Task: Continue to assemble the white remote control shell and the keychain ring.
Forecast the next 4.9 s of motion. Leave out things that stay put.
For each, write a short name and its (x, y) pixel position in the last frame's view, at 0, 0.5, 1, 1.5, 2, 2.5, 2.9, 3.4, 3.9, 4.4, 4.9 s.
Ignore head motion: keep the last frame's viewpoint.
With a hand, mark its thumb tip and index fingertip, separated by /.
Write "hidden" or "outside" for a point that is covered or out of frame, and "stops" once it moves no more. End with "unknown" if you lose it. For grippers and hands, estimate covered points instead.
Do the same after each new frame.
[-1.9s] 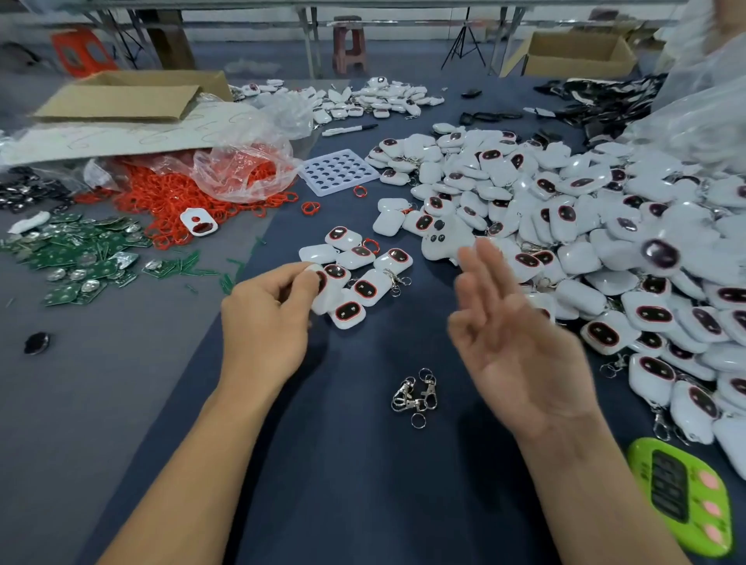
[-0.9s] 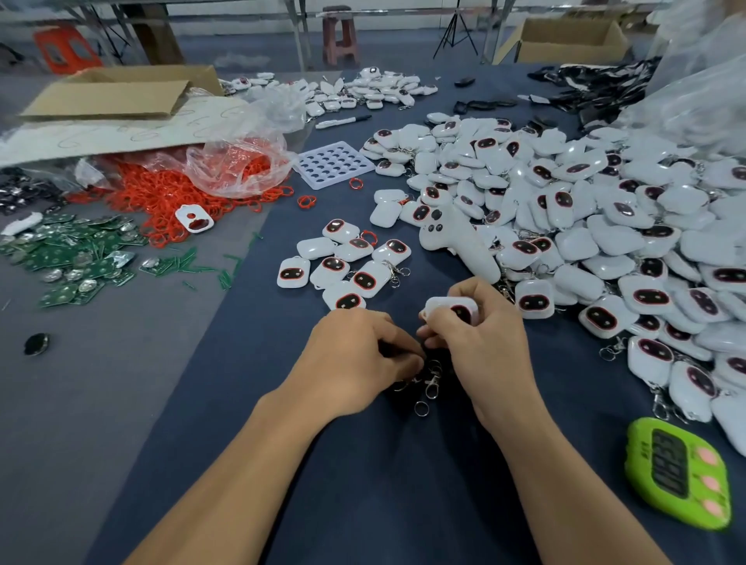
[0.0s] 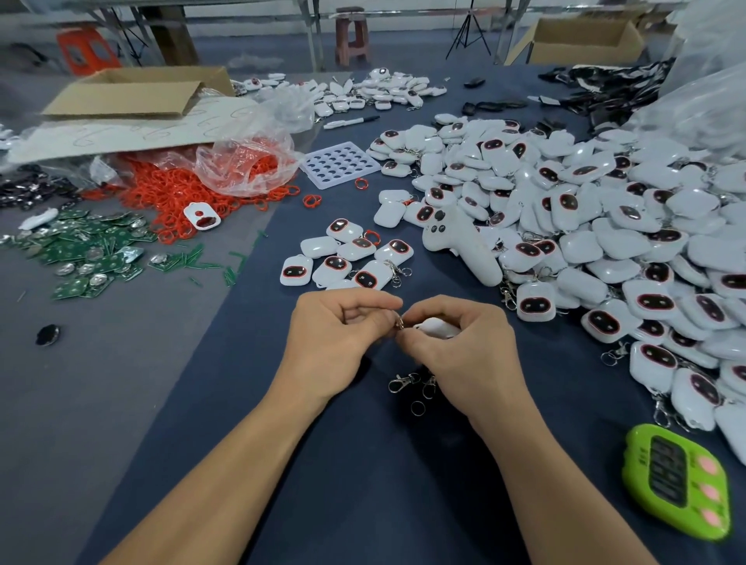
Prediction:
white remote shell with red-black buttons: (435, 330) (458, 323) (448, 327) (445, 321) (455, 320) (453, 323) (453, 325) (450, 326) (452, 325) (446, 330) (436, 316)
metal keychain clasp with ring: (399, 323) (415, 340) (410, 341) (409, 315) (408, 314) (410, 326) (409, 339) (407, 342) (413, 341) (407, 344) (395, 330)
left hand: (391, 315)/(404, 300) (402, 337)/(421, 310) (395, 336)/(412, 323) (401, 317)/(411, 312) (402, 321)/(410, 303) (403, 333)/(412, 322) (406, 338)/(414, 325) (401, 335)/(408, 324) (401, 342)/(414, 331) (395, 346)/(409, 344) (389, 337)/(385, 340)
right hand: (398, 333)/(401, 320) (417, 326)/(412, 325) (406, 326)/(406, 322) (410, 320)/(405, 319) (413, 316)/(412, 308) (414, 321)/(409, 316) (412, 327)/(408, 325) (412, 331)/(406, 329) (415, 330)/(408, 327) (408, 337)/(404, 336) (429, 325)/(422, 305)

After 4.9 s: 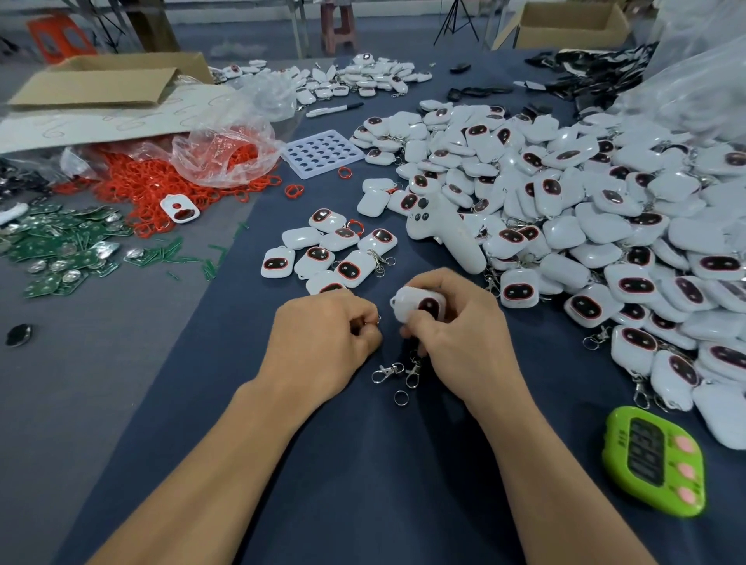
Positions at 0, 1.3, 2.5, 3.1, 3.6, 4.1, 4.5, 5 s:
white remote shell with red-black buttons: (418, 305) (401, 317) (412, 310) (414, 303) (419, 298) stops
metal keychain clasp with ring: (378, 320) hidden (387, 317) (379, 325) (389, 320) (389, 305) (391, 303) (385, 319)
left hand: (372, 327)/(369, 331) (376, 332)/(380, 330) (390, 324)/(382, 324) (389, 300)/(394, 308) (395, 299)/(398, 307) (381, 299)/(363, 324) (389, 304)/(370, 323) (389, 302)/(390, 317)
right hand: (412, 314)/(404, 294) (386, 316)/(387, 310) (409, 309)/(405, 295) (407, 303)/(405, 288) (416, 299)/(410, 284) (410, 299)/(407, 287) stops

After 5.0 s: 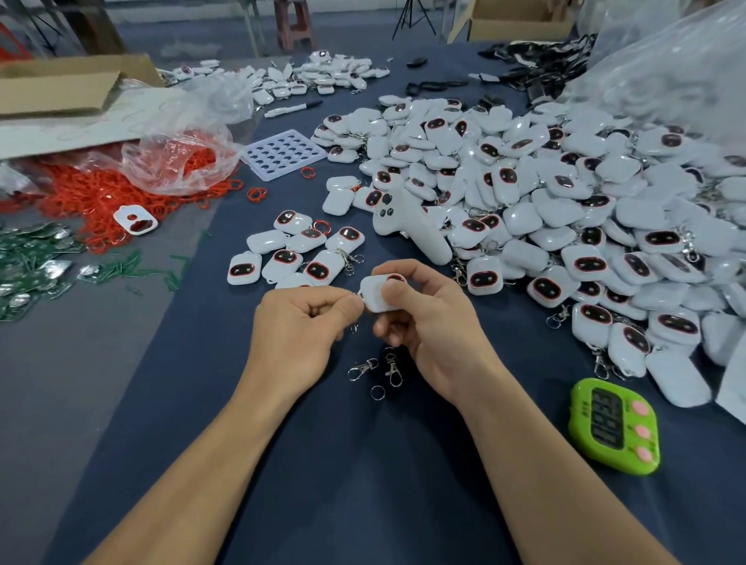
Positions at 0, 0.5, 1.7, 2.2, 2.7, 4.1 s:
metal keychain clasp with ring: (356, 317) (360, 313) stops
left hand: (359, 300)/(361, 314) (350, 316)/(339, 344) (355, 310)/(343, 333) (355, 313)/(344, 335) (357, 322)/(330, 337) (329, 297)/(347, 283)

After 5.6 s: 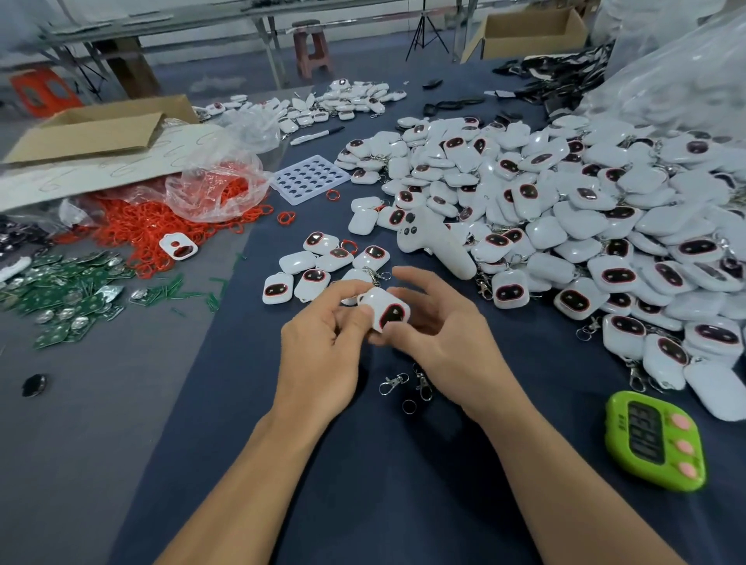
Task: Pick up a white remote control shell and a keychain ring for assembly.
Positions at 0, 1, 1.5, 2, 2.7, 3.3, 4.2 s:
white remote shell with red-black buttons: (385, 310) (444, 301) (440, 304) (440, 305) (525, 325) (456, 357) (430, 282)
metal keychain clasp with ring: (393, 383) (405, 377) (384, 378) (382, 368) (363, 347) (403, 373) (389, 288)
metal keychain clasp with ring: (423, 386) (423, 386) (403, 352) (396, 347) (399, 347) (406, 381) (406, 381)
metal keychain clasp with ring: hidden hidden hidden hidden (482, 353) (433, 352) hidden
left hand: (364, 309)/(378, 287) (424, 381)/(432, 353) (396, 338)/(400, 334) (398, 388)/(399, 347) (399, 346)/(398, 326) (398, 357)/(412, 349) (387, 291)/(399, 281)
right hand: (384, 331)/(389, 275) (433, 310)/(427, 290) (429, 314)/(417, 300) (430, 314)/(416, 302) (505, 322)/(494, 310) (445, 345)/(444, 349) (399, 287)/(394, 289)

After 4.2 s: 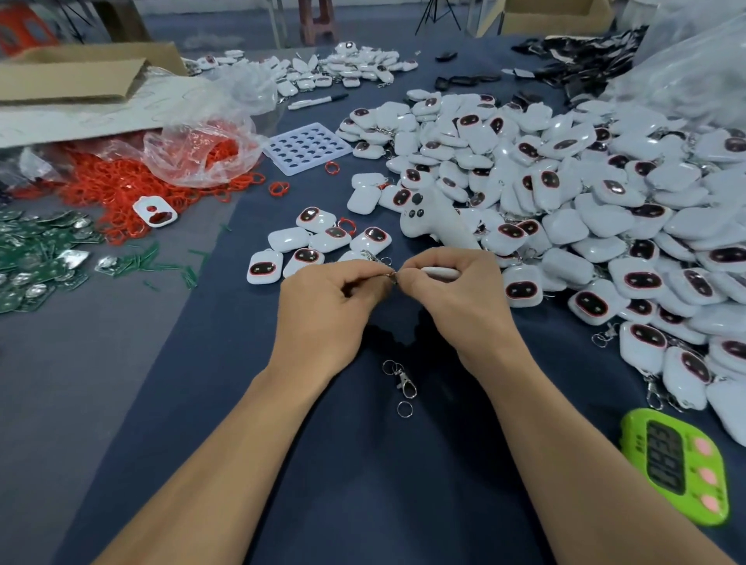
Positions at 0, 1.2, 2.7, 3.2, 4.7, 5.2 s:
white remote shell with red-black buttons: (439, 274) (438, 292) (431, 292) (390, 343) (406, 313) (414, 300)
metal keychain clasp with ring: (392, 276) (391, 299) (349, 273) (329, 274) hidden (387, 307)
metal keychain clasp with ring: hidden hidden (349, 339) (380, 374) (384, 386) (384, 386)
left hand: (388, 279)/(403, 269) (381, 300)/(394, 293) (341, 279)/(352, 266) (326, 282)/(333, 272) (379, 319)/(380, 326) (387, 312)/(389, 301)
right hand: (402, 275)/(395, 278) (396, 295)/(390, 291) (411, 304)/(387, 293) (395, 350)/(354, 359) (387, 311)/(403, 304) (410, 304)/(413, 286)

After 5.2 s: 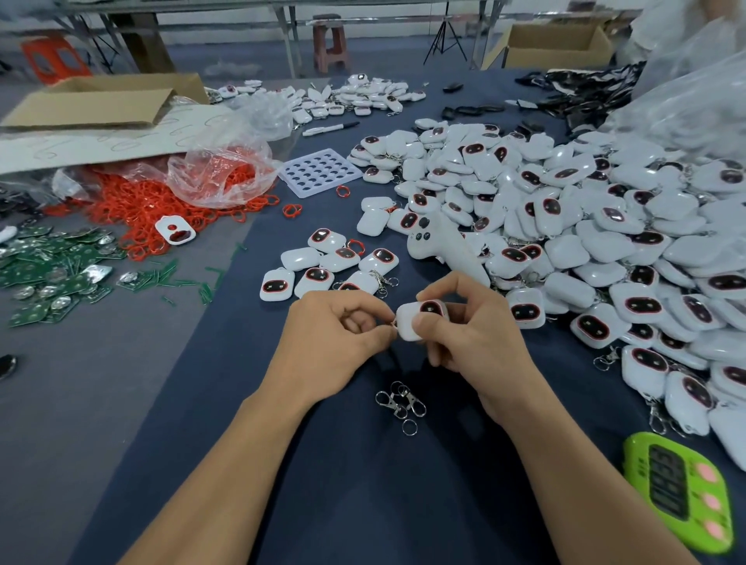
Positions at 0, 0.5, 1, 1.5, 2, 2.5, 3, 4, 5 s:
metal keychain clasp with ring: (394, 326) (400, 340) (400, 314) (393, 328) (402, 314) (402, 309) (390, 326) (389, 319) hidden
left hand: (394, 331)/(397, 320) (402, 334)/(402, 334) (411, 328)/(420, 329) (391, 328)/(387, 344) (404, 319)/(409, 333) (404, 315)/(413, 324) (381, 322)/(369, 350) (377, 321)/(365, 345) (317, 289)/(317, 267)
right hand: (417, 323)/(420, 306) (423, 322)/(426, 307) (421, 312)/(421, 296) (413, 319)/(417, 302) (421, 312)/(423, 293) (423, 310)/(421, 288) (407, 320)/(410, 303) (413, 316)/(414, 298) (443, 315)/(430, 293)

